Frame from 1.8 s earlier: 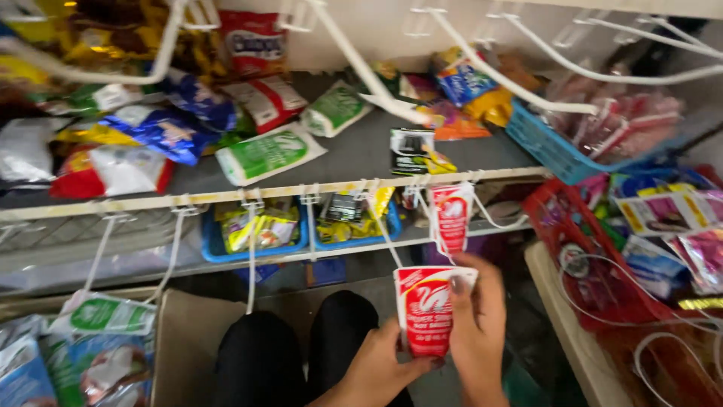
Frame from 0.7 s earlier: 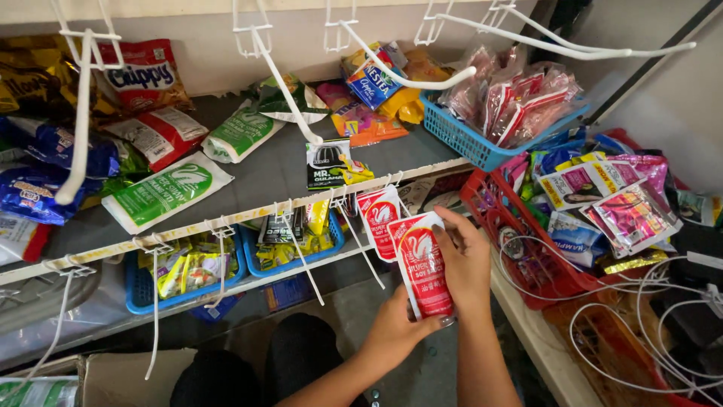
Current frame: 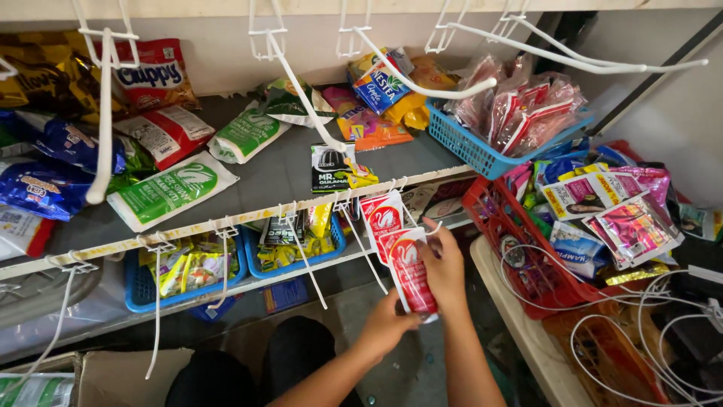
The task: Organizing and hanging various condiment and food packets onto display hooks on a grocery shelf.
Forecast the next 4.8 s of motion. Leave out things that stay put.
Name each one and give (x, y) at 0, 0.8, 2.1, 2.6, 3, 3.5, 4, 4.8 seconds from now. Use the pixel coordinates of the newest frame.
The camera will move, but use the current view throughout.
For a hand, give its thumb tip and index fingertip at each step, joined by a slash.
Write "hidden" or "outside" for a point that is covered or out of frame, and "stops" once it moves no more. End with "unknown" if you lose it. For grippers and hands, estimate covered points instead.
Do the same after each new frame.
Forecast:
red soy sauce pouch: (413, 275) (397, 257) (394, 227) stops
left hand: (422, 319)/(418, 296) (396, 292)/(382, 271) (267, 352)/(262, 325) outside outside outside outside outside
right hand: (420, 243)/(424, 223) (416, 230)/(416, 225) (348, 294)/(352, 288) outside outside outside outside (121, 369)/(124, 368)

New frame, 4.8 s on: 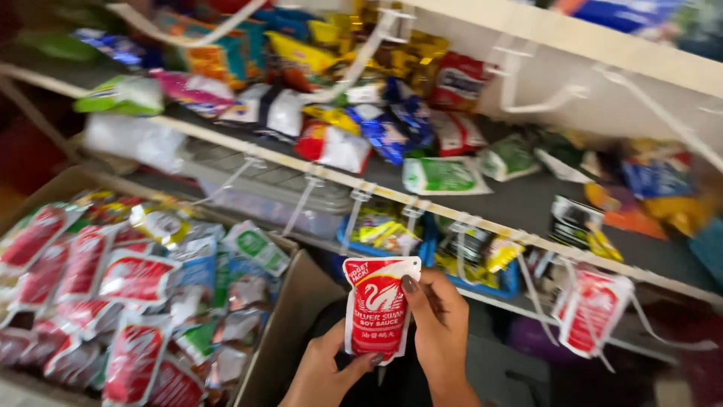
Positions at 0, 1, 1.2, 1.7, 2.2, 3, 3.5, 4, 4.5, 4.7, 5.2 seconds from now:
red soy sauce pouch: (380, 308) (687, 395) (692, 390) (688, 383) (658, 380) (618, 328) (608, 314) stops
left hand: (375, 356)/(373, 322) outside outside outside/(664, 403) outside/(637, 404) (609, 376)/(614, 357) (600, 355)/(586, 328) (548, 377)/(546, 362) (393, 339)/(403, 328) (293, 305)/(298, 295) (75, 304)/(65, 303)
right hand: (409, 283)/(404, 283) outside outside (717, 354)/outside (683, 350)/(693, 342) (641, 306)/(651, 301) (632, 292)/(641, 292) (623, 329)/(625, 329) (490, 331)/(483, 331) (392, 308)/(387, 306) (173, 306)/(163, 285)

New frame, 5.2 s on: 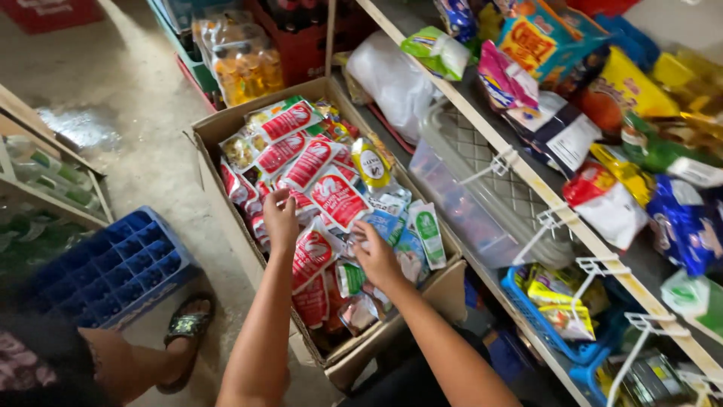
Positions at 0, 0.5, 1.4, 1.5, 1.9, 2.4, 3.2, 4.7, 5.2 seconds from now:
red soy sauce pouch: (308, 164) (309, 158) (411, 288) (429, 308) outside outside outside outside outside
left hand: (292, 196)/(286, 190) (302, 174)/(283, 165) (405, 310)/(411, 292) (423, 331)/(432, 312) outside outside outside outside outside
right hand: (354, 245)/(356, 223) (325, 205)/(329, 189) (442, 256)/(432, 254) (465, 283)/(453, 280) outside outside outside outside outside

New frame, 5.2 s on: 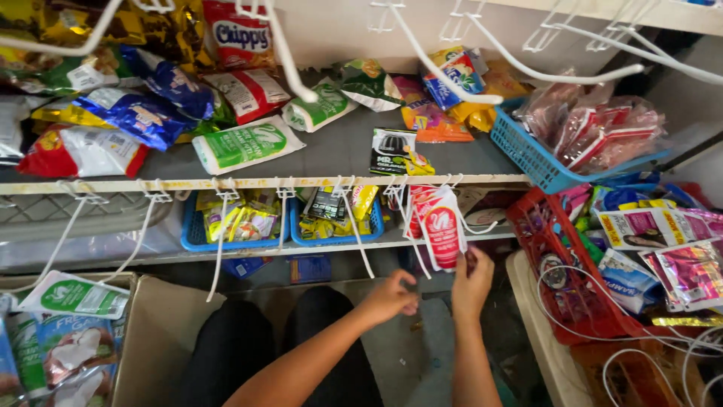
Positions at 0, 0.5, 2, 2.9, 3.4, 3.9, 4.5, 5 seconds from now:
red soy sauce pouch: hidden hidden outside outside (13, 371) (350, 308) (473, 271) (476, 260)
left hand: (417, 295)/(412, 282) (245, 300)/(244, 288) outside outside (82, 360)/(79, 342) (367, 354)/(361, 310) (464, 324)/(459, 306) (470, 312)/(465, 294)
right hand: (461, 255)/(471, 246) (341, 296)/(341, 284) outside outside (132, 323)/(131, 320) (394, 283)/(405, 274) (495, 247)/(505, 228) (488, 233)/(493, 216)

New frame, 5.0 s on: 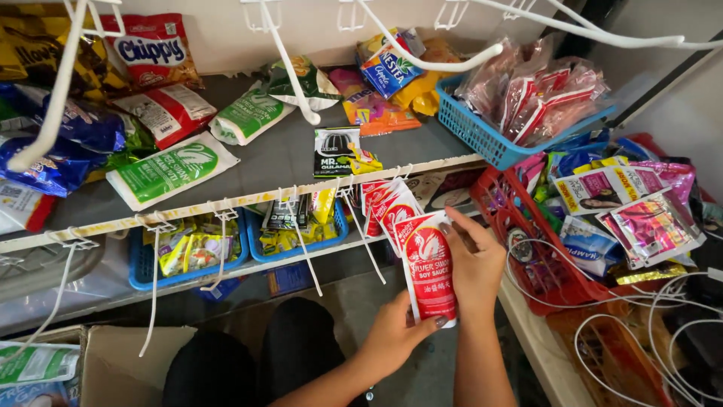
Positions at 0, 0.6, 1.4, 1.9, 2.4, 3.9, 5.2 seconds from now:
red soy sauce pouch: (432, 269) (431, 274) (402, 238) (398, 228) stops
left hand: (439, 320)/(433, 300) (443, 326)/(438, 305) (403, 272)/(392, 255) (389, 282)/(378, 260) (187, 360)/(193, 342) outside outside
right hand: (448, 230)/(450, 211) (445, 231)/(445, 213) (414, 201)/(416, 199) (413, 220)/(423, 213) (274, 329)/(273, 321) outside outside

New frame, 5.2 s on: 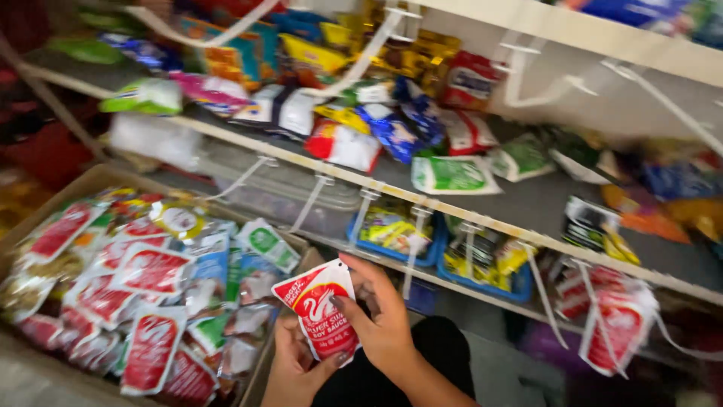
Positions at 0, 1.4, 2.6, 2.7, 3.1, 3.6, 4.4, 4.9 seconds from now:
red soy sauce pouch: (322, 311) (712, 397) (639, 345) (636, 339) (637, 330) (633, 332) hidden hidden
left hand: (337, 355)/(313, 321) outside/(676, 405) (616, 380)/(608, 352) (614, 376)/(602, 338) (588, 378)/(581, 343) (471, 345)/(472, 338) (152, 312)/(151, 304) (39, 334)/(21, 330)
right hand: (336, 300)/(343, 258) outside (652, 323)/(670, 307) (647, 319)/(665, 303) (644, 334)/(666, 318) (500, 354)/(502, 343) (211, 303)/(202, 289) (118, 342)/(106, 325)

